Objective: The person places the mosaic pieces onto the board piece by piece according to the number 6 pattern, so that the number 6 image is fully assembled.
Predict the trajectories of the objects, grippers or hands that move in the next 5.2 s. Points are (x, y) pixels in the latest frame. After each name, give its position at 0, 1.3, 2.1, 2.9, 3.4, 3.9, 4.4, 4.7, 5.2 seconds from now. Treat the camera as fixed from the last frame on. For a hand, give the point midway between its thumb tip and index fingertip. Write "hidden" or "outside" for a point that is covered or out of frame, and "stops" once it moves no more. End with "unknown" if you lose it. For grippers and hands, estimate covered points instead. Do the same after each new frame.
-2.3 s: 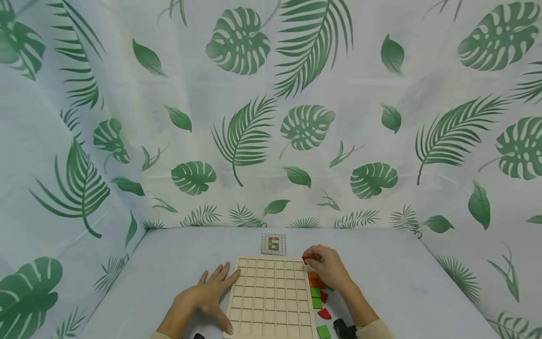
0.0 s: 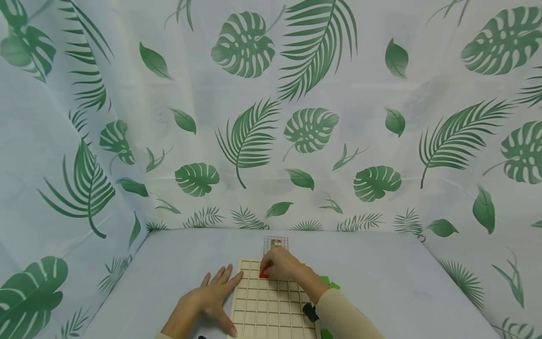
orange square tile: (314, 278) (314, 278) (314, 278) (314, 278) (314, 277) (313, 268) (305, 257) (300, 254) (288, 254)
right hand: (272, 272) (280, 261) (306, 259) (319, 273) (320, 277) (319, 268) (309, 257) (305, 255) (293, 255)

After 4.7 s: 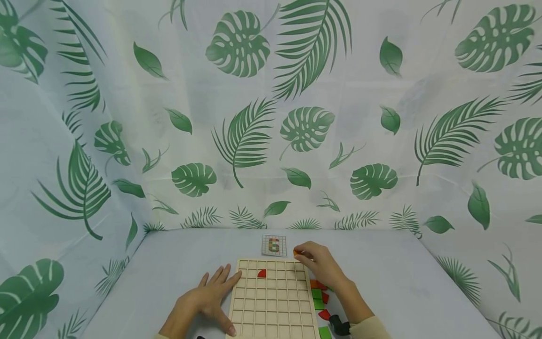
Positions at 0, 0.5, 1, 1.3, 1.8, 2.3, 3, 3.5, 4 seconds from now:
orange square tile: (297, 252) (285, 253) (278, 256) (275, 260) (273, 264) (271, 268) (271, 271) stops
right hand: (303, 254) (291, 254) (284, 257) (282, 262) (280, 265) (279, 271) stops

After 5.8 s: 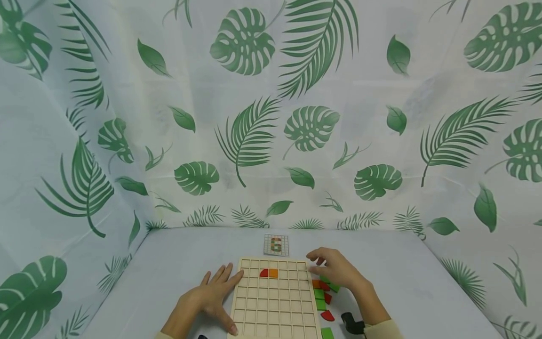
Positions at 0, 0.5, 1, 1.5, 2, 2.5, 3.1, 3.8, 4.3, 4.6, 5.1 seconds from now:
red quarter-circle tile: (324, 285) (324, 285) (324, 285) (324, 284) (321, 268) (314, 257) (304, 263) (291, 264) (285, 266) (285, 270) (283, 271)
right hand: (317, 263) (323, 273) (329, 285) (332, 286) (328, 269) (319, 258) (310, 261) (297, 261) (292, 264) stops

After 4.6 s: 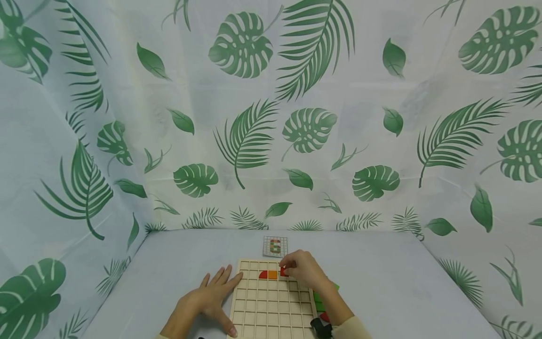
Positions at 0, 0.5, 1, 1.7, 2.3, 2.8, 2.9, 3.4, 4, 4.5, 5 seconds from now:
right hand: (291, 269) (290, 269) (289, 271) (288, 274) (289, 275) (289, 275) (290, 272) (312, 260) (322, 262) (327, 267) (330, 276)

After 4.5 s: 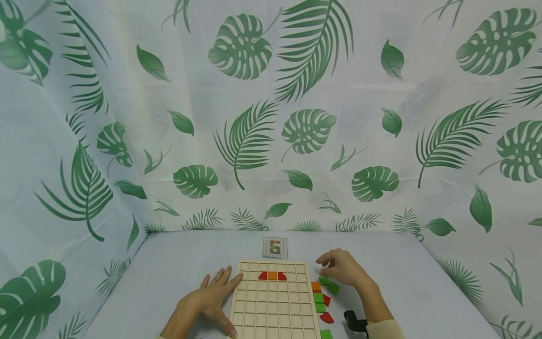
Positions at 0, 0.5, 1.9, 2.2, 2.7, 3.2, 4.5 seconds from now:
green square tile: (324, 281) (324, 281) (320, 274) (311, 264) (295, 261) (287, 260) (266, 270)
right hand: (326, 268) (329, 277) (326, 273) (317, 265) (302, 262) (293, 261) (273, 272)

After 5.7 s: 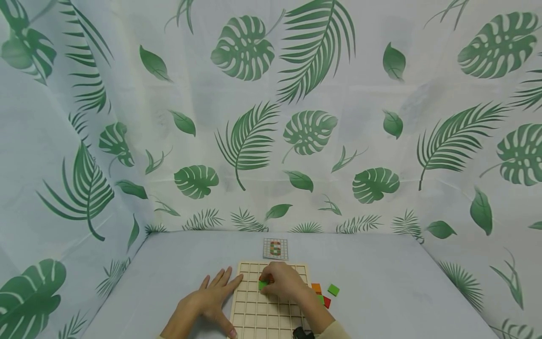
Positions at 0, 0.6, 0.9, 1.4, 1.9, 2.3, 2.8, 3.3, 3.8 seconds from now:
right hand: (270, 287) (269, 286) (269, 286) (274, 272) (290, 261) (303, 259) (314, 263) (320, 274) (324, 282)

